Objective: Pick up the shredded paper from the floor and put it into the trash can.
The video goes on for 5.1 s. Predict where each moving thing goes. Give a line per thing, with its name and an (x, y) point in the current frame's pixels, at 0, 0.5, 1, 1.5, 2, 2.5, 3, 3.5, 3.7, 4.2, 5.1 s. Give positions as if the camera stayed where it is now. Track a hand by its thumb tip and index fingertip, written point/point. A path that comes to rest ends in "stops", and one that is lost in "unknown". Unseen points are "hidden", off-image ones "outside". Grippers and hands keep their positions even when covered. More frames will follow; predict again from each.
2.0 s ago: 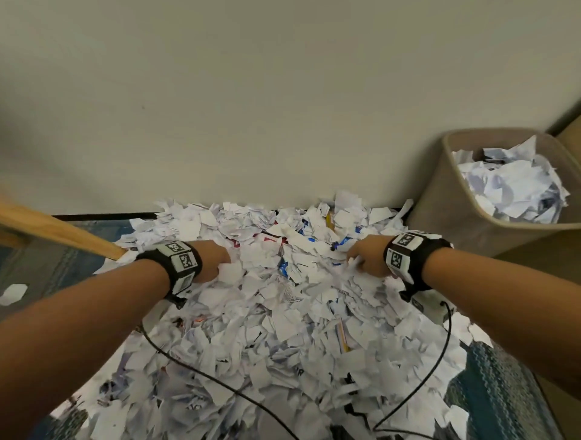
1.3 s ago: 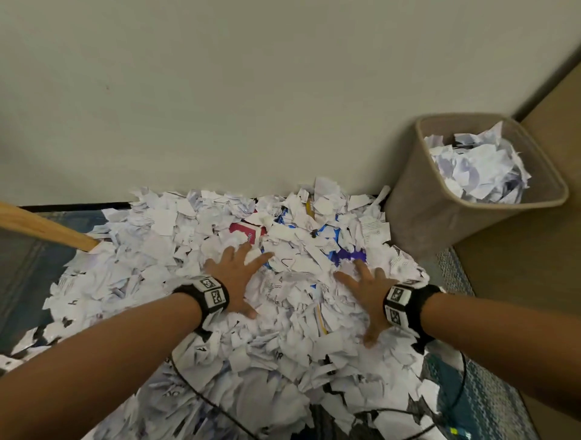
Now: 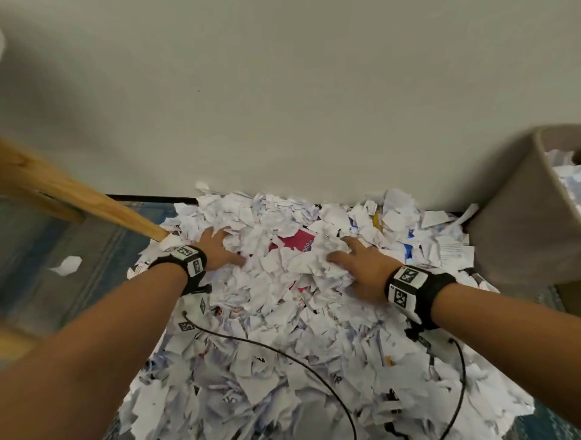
bunch of shredded white paper: hidden hidden hidden hidden hidden (292, 330) (278, 270) (289, 289) (283, 283) (296, 232) (439, 161)
pile of shredded white paper: (309, 313) (307, 321) (303, 321) (296, 321) (297, 327) (308, 339) (321, 320) stops
left hand: (245, 263)/(223, 231) (202, 234)/(206, 220) (227, 353)/(216, 293) (209, 357)/(223, 321) (209, 348)/(235, 312) (273, 352)/(278, 322) (236, 275)/(235, 256) (279, 301)/(281, 262) (269, 296)/(273, 270) (259, 235)/(249, 240) (384, 162)/(396, 154)
right hand: (347, 286)/(327, 255) (352, 279)/(331, 253) (294, 415)/(272, 354) (317, 384)/(276, 366) (335, 330)/(292, 309) (346, 337)/(311, 319) (340, 269)/(323, 258) (301, 324)/(287, 257) (310, 302)/(291, 267) (330, 237)/(335, 229) (487, 159)/(471, 161)

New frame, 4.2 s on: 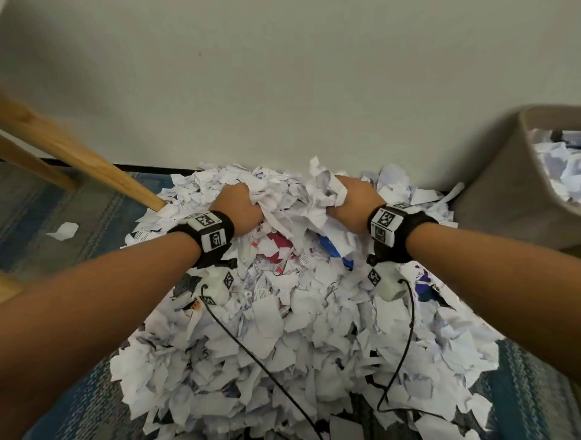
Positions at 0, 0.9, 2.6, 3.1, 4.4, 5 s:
bunch of shredded white paper: (292, 201) (423, 133) (567, 170) outside (576, 178) (574, 172)
left hand: (256, 204)/(246, 207) (379, 131)/(391, 126) (566, 200)/outside outside outside/(570, 164) (337, 194)/(339, 188)
right hand: (324, 207)/(329, 199) (474, 131)/(460, 133) (509, 200)/(511, 185) outside outside/(559, 188) (427, 173)/(427, 163)

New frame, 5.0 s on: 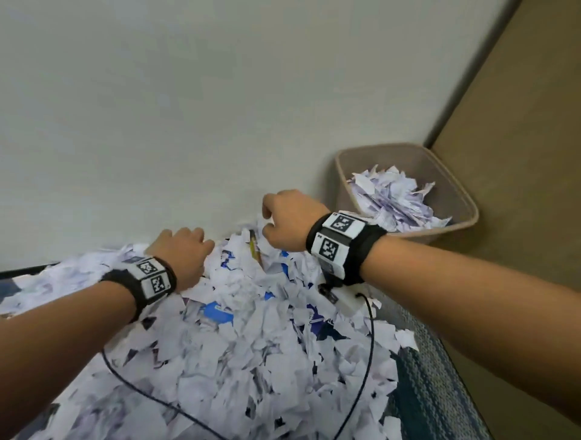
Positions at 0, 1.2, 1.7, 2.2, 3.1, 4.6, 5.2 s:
bunch of shredded white paper: hidden hidden hidden hidden hidden (220, 331) (239, 355)
pile of shredded white paper: (231, 340) (182, 372) (175, 383) (176, 386) (178, 394) (164, 407) (179, 394)
left hand: (204, 258)/(208, 250) (100, 300)/(111, 302) (173, 361)/(171, 294) (138, 296)/(157, 289) (155, 433)/(176, 360) (194, 356)/(180, 342) (195, 381)/(208, 345)
right hand: (267, 225)/(270, 214) (267, 293)/(267, 292) (209, 435)/(177, 346) (229, 346)/(215, 332) (220, 425)/(181, 367) (247, 323)/(246, 313) (302, 401)/(267, 368)

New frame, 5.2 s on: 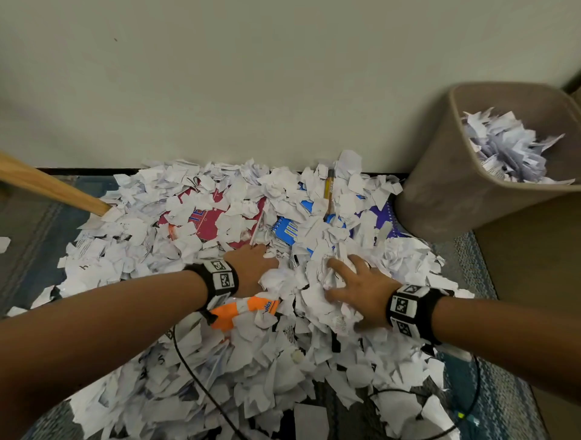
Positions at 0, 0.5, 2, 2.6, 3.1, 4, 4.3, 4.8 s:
bunch of shredded white paper: (304, 277) (311, 239) (330, 296) (359, 292) (384, 295) (371, 248) (337, 227) (262, 190)
pile of shredded white paper: (254, 295) (250, 280) stops
left hand: (265, 289)/(275, 263) (263, 238)/(268, 234) (291, 307)/(305, 296) (313, 318)/(338, 300) (343, 314)/(366, 310) (337, 259)/(345, 249) (307, 237)/(300, 220) (210, 191)/(197, 198)
right hand: (358, 327)/(328, 293) (351, 252)/(350, 237) (372, 293)/(348, 282) (399, 276)/(394, 259) (398, 299)/(390, 271) (392, 255)/(381, 242) (356, 248)/(364, 232) (310, 199)/(318, 208)

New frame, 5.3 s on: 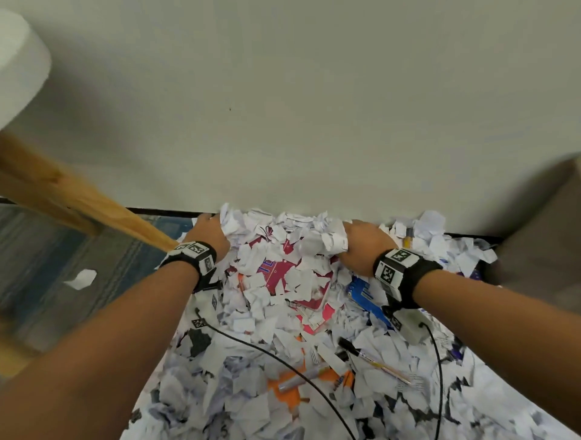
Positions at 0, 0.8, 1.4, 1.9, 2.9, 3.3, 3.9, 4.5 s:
bunch of shredded white paper: (283, 231) (281, 229) (279, 237) (304, 206) outside outside outside outside
left hand: (217, 239)/(218, 220) (231, 239)/(236, 225) (254, 234)/(248, 237) (253, 214)/(260, 223) outside outside outside outside
right hand: (335, 245)/(337, 241) (324, 247)/(317, 221) (320, 251)/(310, 236) (352, 218)/(347, 218) outside outside outside outside

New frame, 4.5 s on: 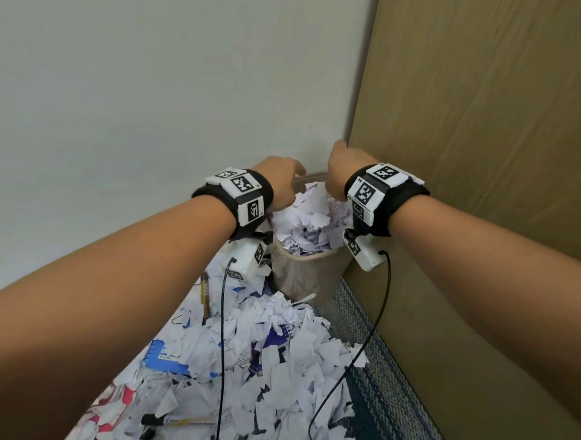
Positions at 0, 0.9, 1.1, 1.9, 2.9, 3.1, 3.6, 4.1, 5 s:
pile of shredded white paper: (227, 363) (227, 363) (134, 422) (109, 430) (127, 417) (118, 421) (124, 425) (124, 425) (158, 438)
left hand: (292, 190)/(301, 172) (73, 330)/(85, 324) (38, 355)/(36, 338) outside outside outside outside outside outside/(51, 405)
right hand: (338, 178)/(341, 158) (192, 295)/(199, 286) (191, 327)/(185, 302) (142, 350)/(141, 316) (122, 373)/(134, 328) (120, 373)/(134, 327) (125, 372)/(125, 326) (115, 373)/(122, 327) (161, 387)/(152, 344)

